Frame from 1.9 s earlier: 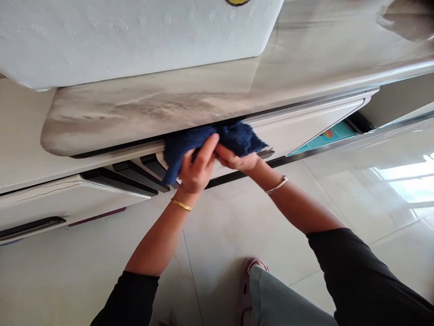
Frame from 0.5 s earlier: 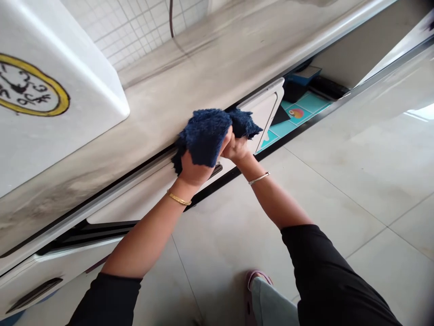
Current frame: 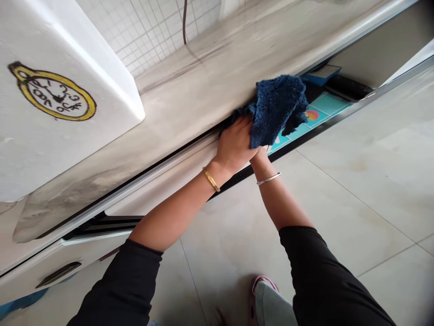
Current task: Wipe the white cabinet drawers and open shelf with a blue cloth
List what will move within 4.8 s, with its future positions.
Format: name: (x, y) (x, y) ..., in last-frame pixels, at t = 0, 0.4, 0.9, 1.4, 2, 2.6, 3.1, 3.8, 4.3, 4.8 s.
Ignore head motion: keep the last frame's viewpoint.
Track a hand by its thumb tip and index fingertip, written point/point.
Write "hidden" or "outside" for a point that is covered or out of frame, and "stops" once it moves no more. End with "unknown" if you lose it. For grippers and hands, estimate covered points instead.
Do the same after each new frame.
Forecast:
dark blue cloth: (201, 149) (180, 161) (122, 183) (247, 94) (208, 126) (155, 161) (80, 250) (182, 188) (182, 196) (185, 188)

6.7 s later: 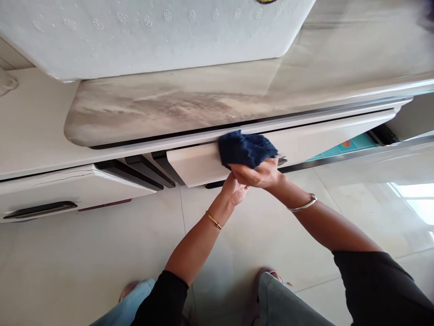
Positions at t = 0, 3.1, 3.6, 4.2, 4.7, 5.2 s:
dark blue cloth: (245, 149) (199, 155) (330, 134) (235, 139) (344, 130) (375, 124)
white drawer with dark handle: (275, 147) (263, 148) (247, 151) (255, 147) (251, 144) (256, 145)
right hand: (234, 165)/(231, 163) (210, 158)/(189, 161) (338, 131)/(331, 125) (244, 152)/(217, 148) (352, 125)/(337, 115) (389, 121)/(390, 102)

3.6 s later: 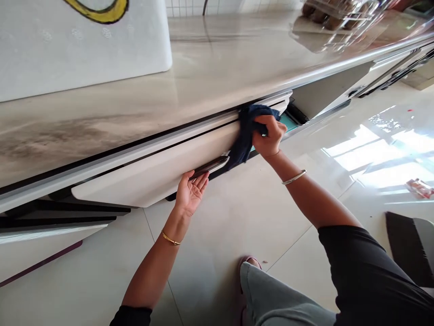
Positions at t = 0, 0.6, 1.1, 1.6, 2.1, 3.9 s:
dark blue cloth: (249, 129) (165, 152) (259, 123) (276, 115) (180, 148) (171, 172)
white drawer with dark handle: (190, 158) (198, 152) (193, 150) (196, 150) (205, 141) (204, 151)
left hand: (194, 172)/(198, 170) (188, 170)/(193, 164) (191, 173)/(199, 170) (192, 172)/(200, 169) (187, 171)/(196, 168) (180, 199)/(175, 197)
right hand: (252, 125)/(248, 121) (177, 163)/(150, 164) (261, 118)/(251, 111) (282, 112)/(280, 97) (183, 158)/(163, 157) (177, 191)/(159, 187)

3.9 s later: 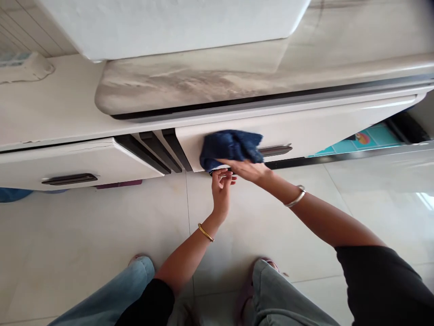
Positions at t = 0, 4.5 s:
dark blue cloth: (229, 148) (212, 172)
left hand: (233, 173)/(227, 170) (217, 175)/(202, 169)
right hand: (229, 167)/(214, 158) (207, 179)/(206, 176)

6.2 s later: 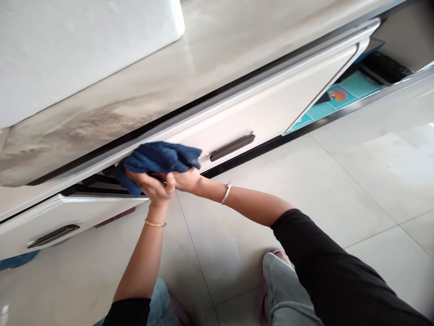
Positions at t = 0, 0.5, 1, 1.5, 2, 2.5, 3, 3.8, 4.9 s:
dark blue cloth: (159, 160) (235, 123) (228, 127) (197, 156) (256, 138) (230, 187) (236, 176) (234, 153) (248, 148)
left hand: (175, 174)/(134, 161) (247, 151)/(222, 124) (227, 154)/(219, 126) (206, 175)/(188, 155) (244, 152)/(250, 136) (212, 193)/(213, 192) (215, 174)/(213, 176) (216, 157)/(224, 153) (240, 145)/(244, 143)

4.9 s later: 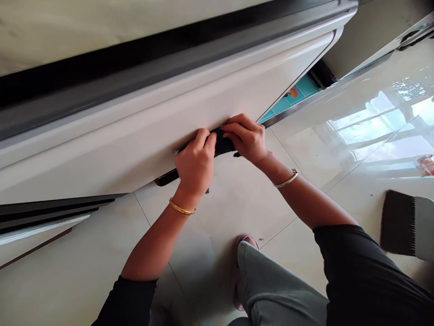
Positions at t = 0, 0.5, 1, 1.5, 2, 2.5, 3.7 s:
dark blue cloth: (221, 144) (180, 169) (215, 146) (193, 160) (192, 199) (199, 182) (210, 164)
left hand: (212, 140)/(217, 138) (171, 164)/(176, 160) (205, 144)/(212, 144) (182, 155)/(187, 152) (173, 198)/(166, 196) (161, 189)/(162, 177) (164, 165)/(169, 167)
right hand: (224, 130)/(219, 132) (185, 157)/(174, 155) (218, 136)/(209, 135) (196, 148)/(186, 145) (207, 179)/(209, 170) (236, 148)/(236, 143) (255, 131)/(255, 133)

